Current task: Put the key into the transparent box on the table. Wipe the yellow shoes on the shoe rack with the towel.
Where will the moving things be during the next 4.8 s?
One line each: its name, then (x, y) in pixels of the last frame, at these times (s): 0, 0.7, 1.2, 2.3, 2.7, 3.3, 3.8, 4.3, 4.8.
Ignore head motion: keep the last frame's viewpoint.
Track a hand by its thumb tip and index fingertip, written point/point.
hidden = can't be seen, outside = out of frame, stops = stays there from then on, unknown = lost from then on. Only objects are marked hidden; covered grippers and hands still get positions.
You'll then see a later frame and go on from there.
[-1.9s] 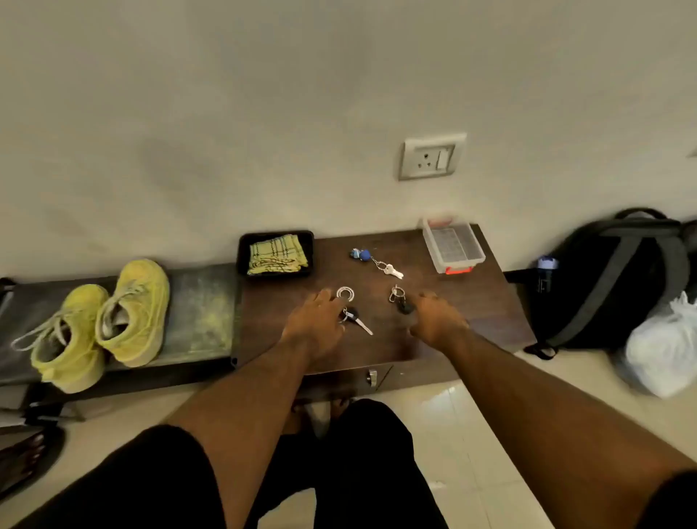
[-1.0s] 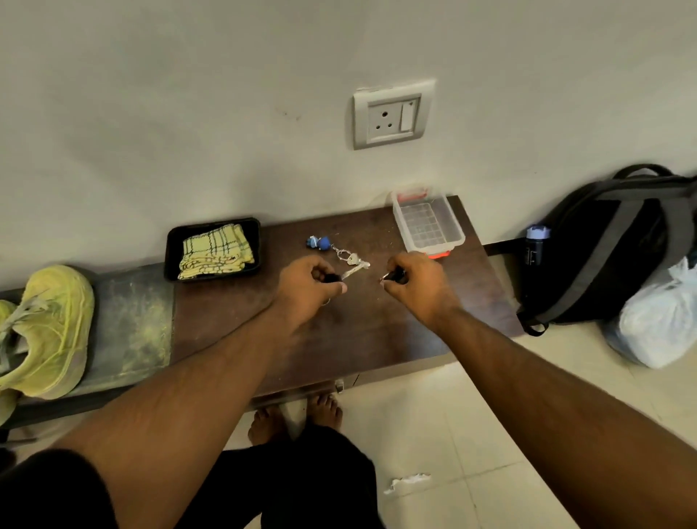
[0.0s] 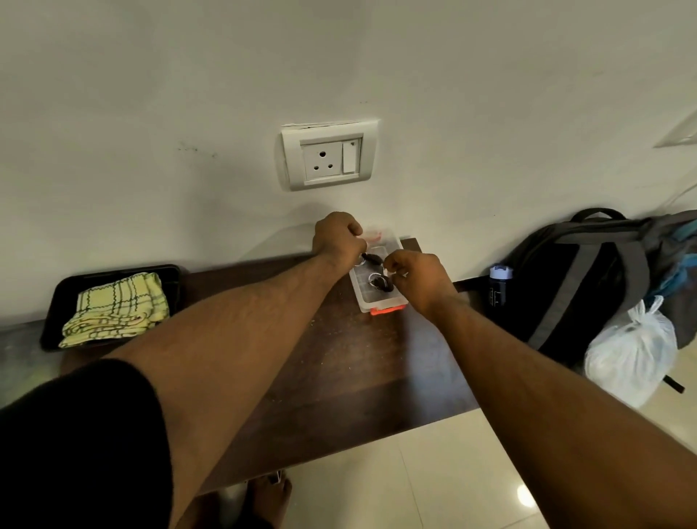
silver key with blue keychain: hidden (267, 302) (318, 272) (357, 265) hidden hidden hidden hidden hidden
yellow sneaker: outside outside outside outside outside outside outside outside (19, 432)
yellow checked towel: (115, 309) (115, 309) (115, 309) (115, 309) (115, 309) (115, 309) (90, 312) (133, 300) (150, 323)
left hand: (365, 249)/(361, 238) (287, 369)/(262, 332) (281, 371)/(275, 336) (282, 361)/(270, 333) (213, 393)/(201, 358) outside outside outside outside
right hand: (396, 278)/(385, 269) (290, 321)/(298, 311) (318, 252)/(329, 253) (373, 268)/(369, 270) (298, 313)/(304, 315) outside (25, 348)/(31, 315) (91, 335)/(101, 306) (45, 359)/(78, 323)

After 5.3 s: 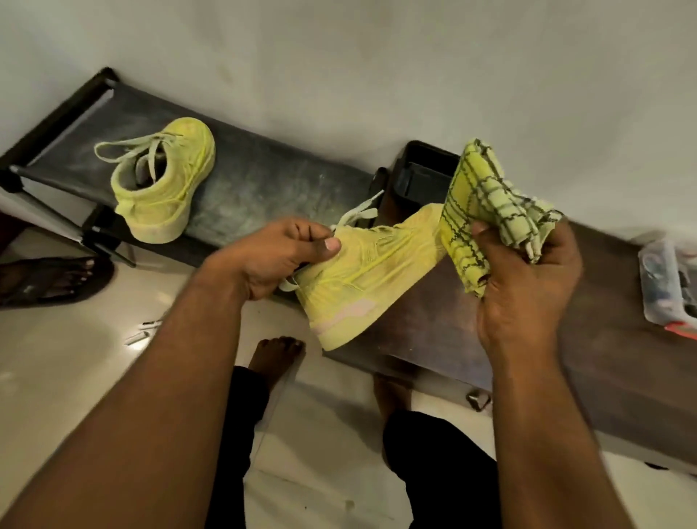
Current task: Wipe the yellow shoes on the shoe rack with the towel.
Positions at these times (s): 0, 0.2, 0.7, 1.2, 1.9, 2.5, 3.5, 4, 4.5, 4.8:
yellow sneaker: (365, 273) (369, 272) (324, 239) (314, 253) (330, 258) (329, 237) (330, 235) (320, 237) (318, 250) (319, 250)
yellow checked towel: (492, 213) (505, 224) (303, 249) (330, 240) (343, 238) (319, 266) (325, 274) (321, 266) (336, 254) (343, 262)
left hand: (339, 248)/(344, 263) (346, 241)/(336, 262) (267, 230)/(284, 242) (282, 226)/(297, 236) (304, 213)/(322, 240) (290, 212)/(304, 237) (289, 201)/(312, 230) (273, 195)/(286, 222) (277, 197)/(297, 224) (279, 195)/(299, 226)
right hand: (472, 225)/(509, 201) (487, 228)/(529, 217) (287, 266)/(279, 233) (320, 260)/(308, 223) (336, 240)/(333, 210) (312, 281)/(294, 267) (294, 298)/(295, 245) (308, 299)/(285, 267) (326, 267)/(311, 236) (332, 277)/(317, 249)

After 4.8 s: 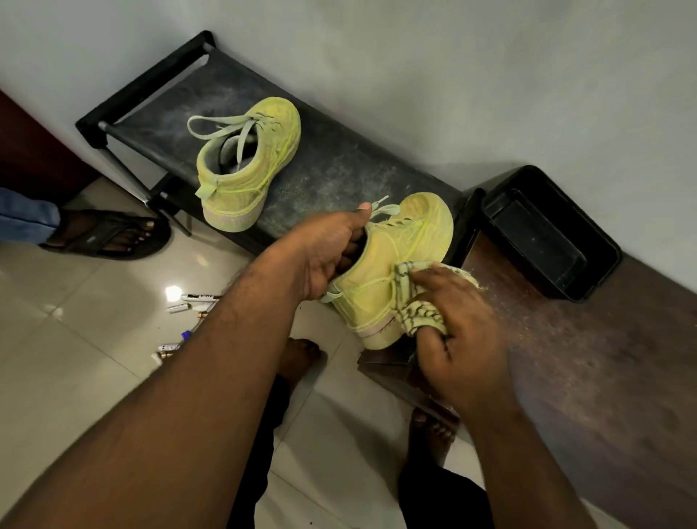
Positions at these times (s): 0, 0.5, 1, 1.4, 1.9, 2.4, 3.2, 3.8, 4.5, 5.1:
yellow sneaker: (387, 265) (395, 256) (398, 251) (397, 250) (392, 234) (384, 226) (384, 239) (383, 245) (358, 269) (356, 286)
yellow checked towel: (425, 294) (393, 316) (395, 306) (405, 293) (421, 293) (387, 300) (430, 284) (390, 294) (372, 302) (423, 287)
left hand: (373, 208)/(384, 243) (374, 209)/(379, 236) (381, 211)/(389, 241) (387, 209)/(392, 240) (369, 202)/(387, 224) (355, 203)/(381, 221) (344, 187)/(382, 218) (366, 204)/(368, 227) (372, 218)/(363, 251) (365, 215)/(357, 243)
right hand: (425, 322)/(408, 281) (366, 350)/(360, 308) (379, 330)/(372, 274) (390, 304)/(414, 255) (395, 315)/(417, 254) (362, 336)/(360, 267) (435, 313)/(427, 256) (399, 320)/(384, 271) (374, 331)/(355, 326) (412, 322)/(389, 304)

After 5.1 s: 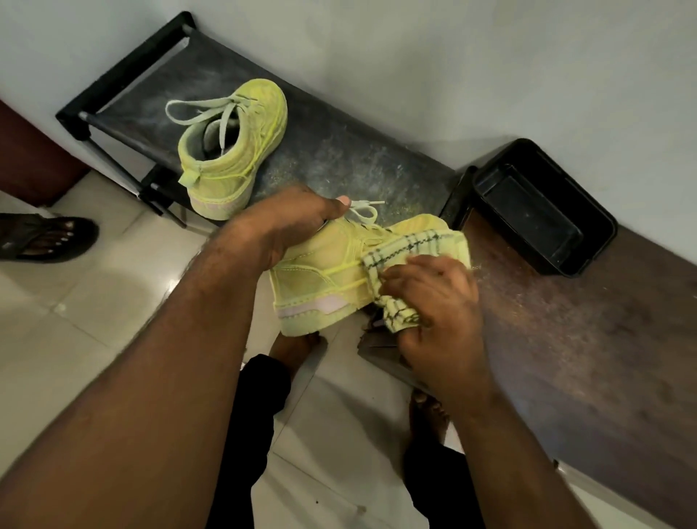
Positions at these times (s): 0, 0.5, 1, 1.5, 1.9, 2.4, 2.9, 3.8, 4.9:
yellow sneaker: (346, 269) (345, 268) (350, 262) (373, 253) (385, 251) (383, 277) (360, 262) (386, 269) (394, 268)
yellow checked towel: (412, 267) (409, 273) (396, 273) (375, 283) (374, 284) (485, 249) (406, 262) (455, 255) (438, 276)
left hand: (353, 196)/(346, 225) (358, 198)/(349, 233) (362, 196)/(353, 232) (387, 173)/(335, 227) (384, 174)/(340, 279) (387, 177)/(337, 228) (381, 175)/(335, 223) (378, 164)/(355, 247) (396, 206)/(345, 293)
right hand: (401, 303)/(378, 285) (398, 310)/(372, 287) (389, 313)/(365, 295) (379, 314)/(369, 261) (389, 309)/(374, 261) (458, 294)/(439, 246) (387, 298)/(363, 272) (440, 291)/(438, 234) (440, 271)/(450, 245)

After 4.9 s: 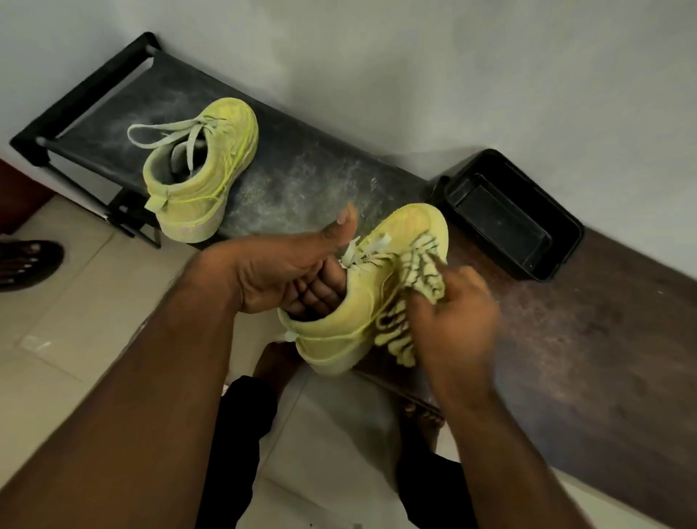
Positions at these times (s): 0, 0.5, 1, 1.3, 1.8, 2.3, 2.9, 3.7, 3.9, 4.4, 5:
yellow sneaker: (368, 286) (339, 289) (337, 275) (337, 272) (348, 274) (359, 272) (358, 268) (354, 267) (355, 267) (358, 260) (336, 264)
yellow checked towel: (414, 289) (426, 266) (375, 283) (378, 289) (436, 270) (422, 287) (394, 293) (393, 307) (397, 307) (361, 304) (498, 248)
left hand: (364, 226)/(323, 312) (343, 181)/(287, 242) (356, 210)/(294, 249) (359, 221)/(300, 254) (363, 213)/(300, 242) (373, 249)/(300, 270) (372, 266)/(300, 280) (332, 321)/(324, 324) (332, 315)/(331, 321) (328, 314)/(338, 315) (317, 248)/(295, 260)
right hand: (415, 285)/(424, 257) (431, 309)/(401, 268) (380, 320)/(361, 285) (381, 324)/(360, 295) (433, 301)/(417, 265) (417, 288)/(421, 254) (400, 306)/(398, 270) (394, 296)/(381, 266) (400, 285)/(389, 263) (371, 313)/(356, 276) (502, 303)/(494, 233)

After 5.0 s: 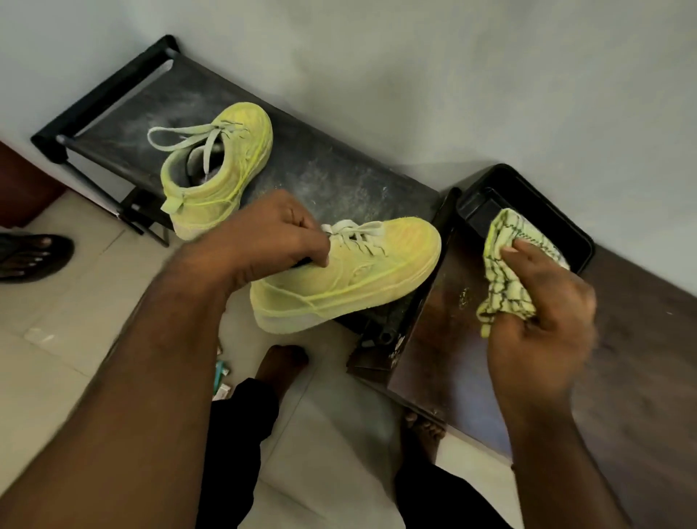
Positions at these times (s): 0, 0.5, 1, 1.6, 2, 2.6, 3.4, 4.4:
yellow sneaker: (348, 273) (335, 288) (333, 277) (325, 274) (325, 283) (347, 274) (343, 267) (340, 265)
yellow checked towel: (512, 264) (411, 286) (457, 281) (402, 286) (405, 284) (332, 323) (421, 285) (422, 300)
left hand: (331, 256)/(309, 268) (311, 253)/(293, 265) (323, 222)/(303, 239) (312, 217)/(296, 229) (306, 232)/(295, 236) (313, 238)/(308, 245) (314, 242)/(294, 257) (319, 260)/(299, 273)
right hand: (514, 320)/(508, 249) (416, 338)/(379, 303) (448, 331)/(427, 287) (382, 326)/(363, 289) (395, 332)/(366, 286) (329, 368)/(293, 342) (409, 336)/(390, 282) (414, 347)/(376, 285)

